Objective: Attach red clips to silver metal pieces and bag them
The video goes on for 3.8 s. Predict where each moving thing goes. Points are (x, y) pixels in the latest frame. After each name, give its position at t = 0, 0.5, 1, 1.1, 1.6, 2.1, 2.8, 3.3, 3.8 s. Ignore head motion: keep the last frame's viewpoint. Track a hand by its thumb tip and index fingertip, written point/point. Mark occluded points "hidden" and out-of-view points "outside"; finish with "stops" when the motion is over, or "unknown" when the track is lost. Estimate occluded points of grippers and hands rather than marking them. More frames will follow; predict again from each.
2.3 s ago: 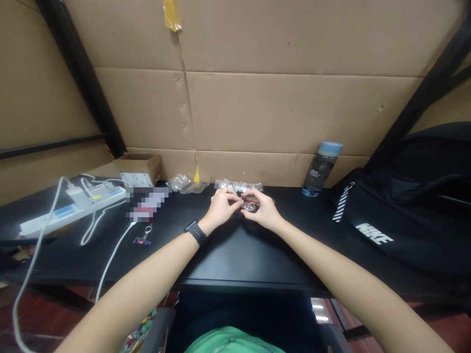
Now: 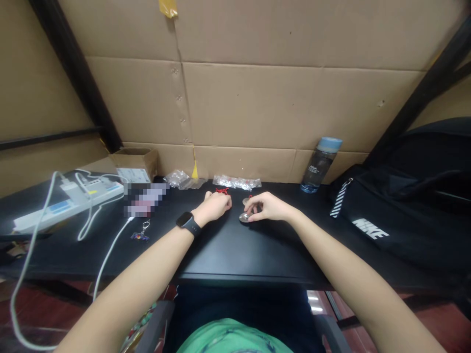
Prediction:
round silver metal piece: (245, 217) (247, 219) (246, 219) (246, 219) (245, 217) (245, 213) (244, 210) (243, 210) (239, 209)
small red clip: hidden (244, 201) (250, 213) (250, 214) (248, 214) (247, 213) (244, 212) stops
left hand: (227, 205)/(228, 209) (246, 200)/(237, 196) (248, 230)/(247, 213) (249, 229)/(249, 215) (247, 226)/(245, 213) (245, 223)/(245, 212) (244, 219)/(247, 208) stops
right hand: (249, 221)/(246, 214) (242, 205)/(246, 201) (249, 217)/(249, 213) (251, 217)/(251, 214) (248, 217)/(246, 215) (247, 219)/(247, 215) (246, 213)/(244, 215) stops

